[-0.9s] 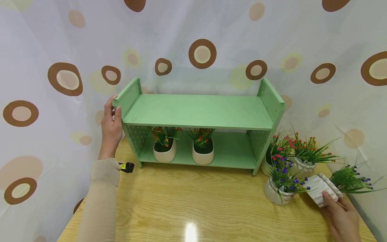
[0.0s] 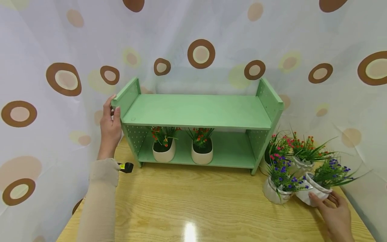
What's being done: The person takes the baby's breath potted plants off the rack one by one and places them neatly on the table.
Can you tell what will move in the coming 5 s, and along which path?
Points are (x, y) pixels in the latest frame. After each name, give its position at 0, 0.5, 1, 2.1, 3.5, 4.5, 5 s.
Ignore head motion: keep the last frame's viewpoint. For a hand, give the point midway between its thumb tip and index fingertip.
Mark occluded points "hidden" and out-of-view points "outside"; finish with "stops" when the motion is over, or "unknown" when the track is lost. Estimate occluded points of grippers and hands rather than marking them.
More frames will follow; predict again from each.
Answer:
right hand: (322, 187) (317, 188) (315, 189) (315, 189) (268, 167) (208, 146) (209, 147)

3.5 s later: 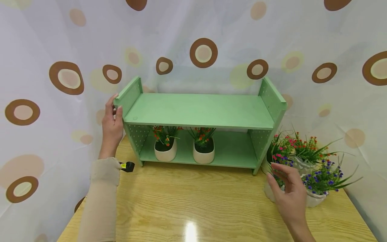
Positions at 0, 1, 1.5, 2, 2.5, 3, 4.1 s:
orange flowers in cream oval pot: (204, 147) (203, 147) (204, 147) (208, 149) (216, 157) (224, 166) (238, 180)
right hand: (270, 168) (210, 146) (211, 146) (213, 149) (221, 157) (230, 166) (243, 179)

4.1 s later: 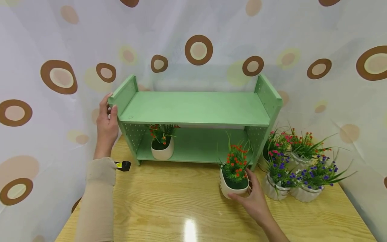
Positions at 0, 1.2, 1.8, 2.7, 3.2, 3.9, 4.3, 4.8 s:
right hand: (240, 176) (243, 183) (242, 182) (240, 180) (240, 180) (247, 173) (259, 156) (287, 110)

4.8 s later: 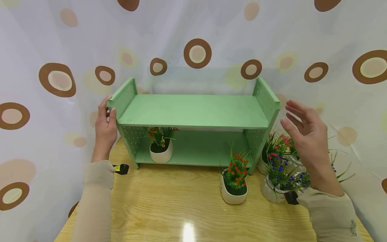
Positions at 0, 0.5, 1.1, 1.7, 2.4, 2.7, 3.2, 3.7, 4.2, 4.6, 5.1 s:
orange flowers in cream oval pot: (161, 146) (161, 146) (161, 146) (161, 146) (161, 146) (161, 147) (161, 146) (165, 149) (173, 155) (180, 161) (189, 172)
left hand: (121, 103) (121, 103) (120, 107) (139, 135) (162, 147) (164, 146) (165, 147) (168, 152) (175, 160) (183, 166) (190, 174)
right hand: (285, 113) (274, 106) stops

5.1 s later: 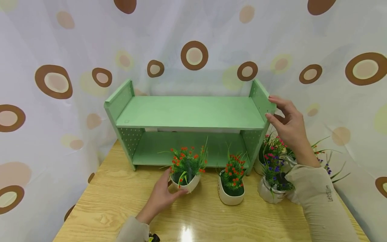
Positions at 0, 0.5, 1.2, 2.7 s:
orange flowers in cream oval pot: (186, 173) (191, 179) (193, 183) hidden
left hand: (187, 176) (190, 179) (192, 183) unknown

